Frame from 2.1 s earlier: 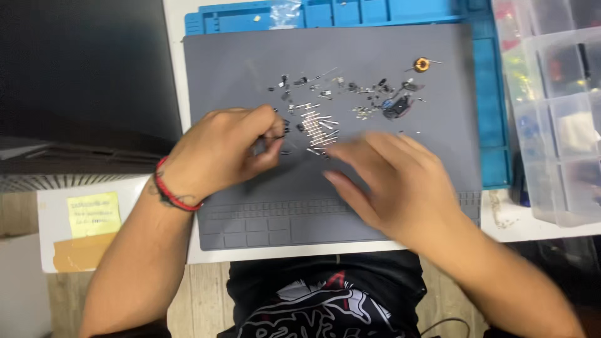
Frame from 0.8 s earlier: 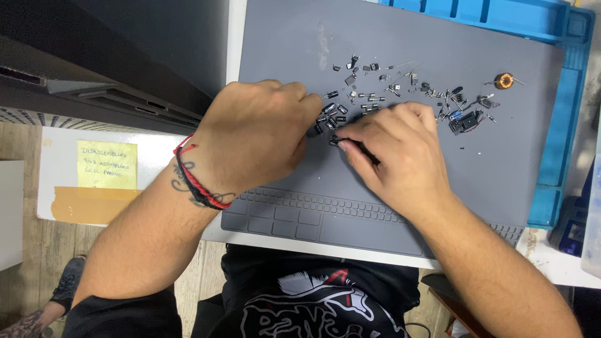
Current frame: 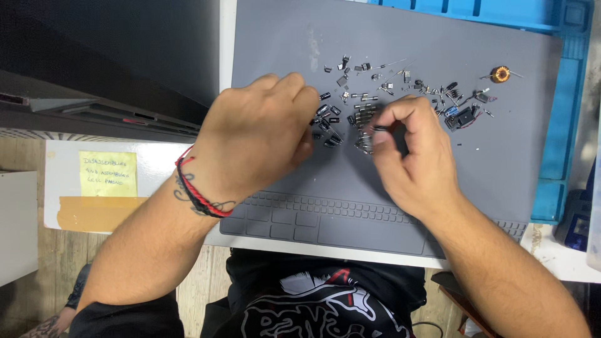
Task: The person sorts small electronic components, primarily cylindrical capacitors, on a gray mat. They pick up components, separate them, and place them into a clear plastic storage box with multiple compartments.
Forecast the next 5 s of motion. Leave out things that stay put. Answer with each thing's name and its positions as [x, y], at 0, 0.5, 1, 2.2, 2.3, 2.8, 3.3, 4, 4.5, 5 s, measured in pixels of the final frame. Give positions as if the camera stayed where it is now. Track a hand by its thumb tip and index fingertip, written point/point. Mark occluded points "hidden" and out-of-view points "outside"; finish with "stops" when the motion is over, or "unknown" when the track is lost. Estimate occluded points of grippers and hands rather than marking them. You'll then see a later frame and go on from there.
left hand: [296, 130]/[291, 121] [309, 107]/[335, 118] [360, 123]/[367, 105] [365, 125]/[364, 125] [361, 125]/[367, 125] [365, 122]/[363, 125] [356, 129]/[361, 129] [358, 126]/[363, 128] [387, 164]/[386, 155] [349, 105]/[360, 88]
right hand: [385, 134]/[383, 127] [374, 129]/[377, 117] [375, 127]/[374, 119] [383, 122]/[388, 112] [381, 123]/[386, 114] [380, 125]/[388, 119] [480, 161]/[462, 155] outside [465, 229]/[473, 207] [399, 121]/[400, 118]

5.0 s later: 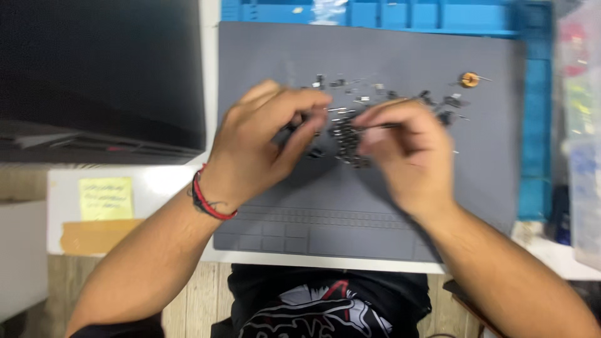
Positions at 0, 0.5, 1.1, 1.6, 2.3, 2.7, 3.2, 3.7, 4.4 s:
small black capacitor: hidden [370, 134] [331, 170] [298, 199] [449, 62] [449, 62] [449, 62] hidden hidden
left hand: [319, 119]/[326, 103] [233, 132]/[251, 134] [296, 112]/[283, 120] [300, 115]/[287, 117] [298, 108]/[288, 110] [298, 112]/[287, 113] [302, 112]/[283, 115] [297, 115]/[282, 117] [334, 136]/[326, 128]
right hand: [369, 130]/[370, 128] [363, 146]/[364, 126] [355, 149]/[360, 154] [319, 204]/[323, 209] [447, 96]/[438, 76] [423, 97]/[435, 88] [432, 78]/[438, 83] [330, 140]/[317, 137] [378, 114]/[370, 107]

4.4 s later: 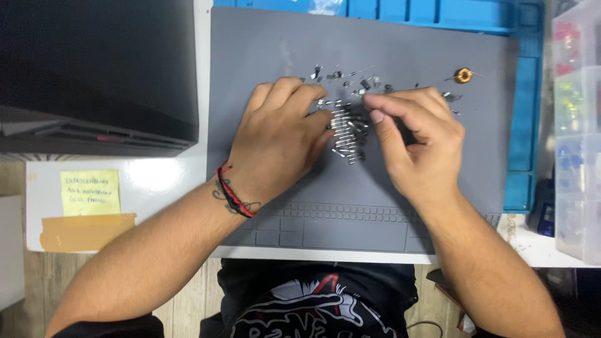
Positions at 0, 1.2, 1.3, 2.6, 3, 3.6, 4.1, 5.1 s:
black cylindrical capacitor: hidden hidden hidden hidden [401, 103] [421, 112] hidden hidden
left hand: [330, 130]/[322, 121] [325, 122]/[326, 131] [323, 124]/[329, 129] [306, 108]/[308, 95] [302, 94]/[294, 102] [298, 79]/[304, 64] [306, 88]/[304, 95] [317, 112]/[312, 105]
right hand: [376, 108]/[368, 100] outside outside [433, 102]/[422, 135] [406, 102]/[404, 101] [417, 114]/[422, 110] outside outside

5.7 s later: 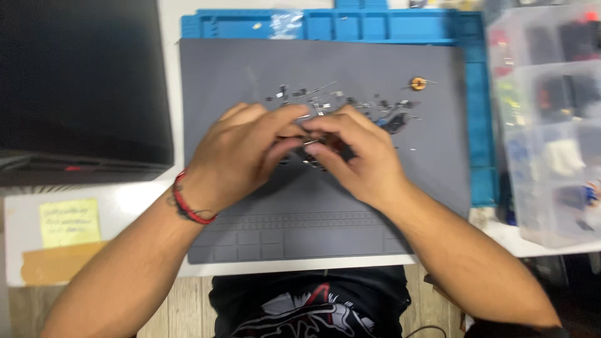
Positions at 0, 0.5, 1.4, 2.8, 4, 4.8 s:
black cylindrical capacitor: [309, 141] [331, 140] [342, 129] [331, 131] hidden hidden
left hand: [297, 140]/[301, 112] [271, 111]/[272, 94] [252, 136]/[239, 134] [233, 121]/[241, 125] [278, 128]/[276, 127] [280, 126]/[279, 141]
right hand: [310, 145]/[306, 125] [331, 139]/[336, 138] [337, 130]/[343, 127] [328, 134]/[331, 128] [445, 189]/[497, 175] outside

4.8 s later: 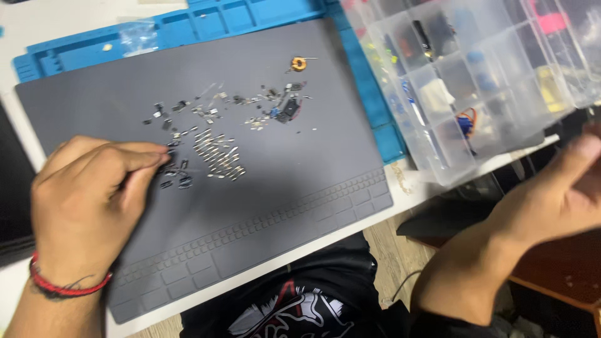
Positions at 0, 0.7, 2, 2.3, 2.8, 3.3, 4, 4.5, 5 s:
short black capacitor: hidden hidden [214, 111] [216, 113] [199, 127] hidden hidden hidden hidden
black capacitor with long leads: hidden hidden hidden hidden hidden hidden [183, 146] [187, 147] [196, 139]
left hand: [155, 150]/[156, 167] [157, 151]/[149, 128] [86, 192]/[108, 183] [73, 207]/[99, 198] [138, 156]/[137, 161] [166, 161]/[164, 140] [166, 160]/[172, 158] [175, 161]/[175, 158] [151, 158]/[160, 136]
right hand: [594, 141]/[591, 126] [185, 154]/[185, 149] [216, 118]/[213, 101] [216, 119]/[213, 103] [207, 131]/[203, 102] [203, 148]/[194, 125] [196, 151]/[194, 138] [207, 146]/[200, 136] [225, 133]/[225, 121]

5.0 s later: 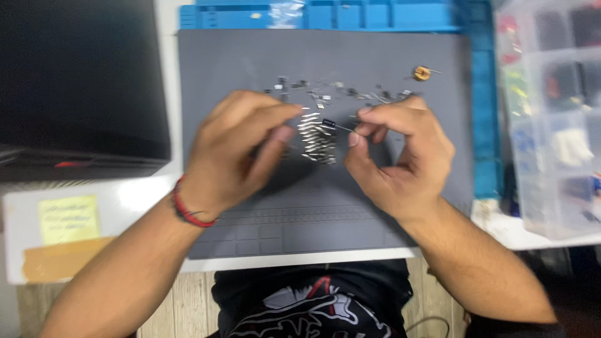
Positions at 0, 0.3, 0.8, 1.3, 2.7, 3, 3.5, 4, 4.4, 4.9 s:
black capacitor with silver stripe: hidden hidden [288, 126] hidden [356, 124] [356, 124] [355, 122] [356, 118] [354, 123] [347, 130]
left hand: [286, 129]/[297, 112] [285, 120]/[299, 109] [289, 124]/[293, 113] [307, 160]/[299, 148] [283, 136]/[272, 143] [267, 136]/[269, 144] [257, 139]/[263, 144] [273, 113]/[281, 96] [277, 118]/[279, 115] [279, 119]/[278, 120]
right hand: [355, 125]/[365, 115] outside outside [464, 219]/[474, 204] [365, 114]/[363, 139] [365, 114]/[363, 137] [364, 115]/[362, 136] [355, 122]/[360, 119] [351, 127]/[360, 122] [347, 129]/[350, 137]

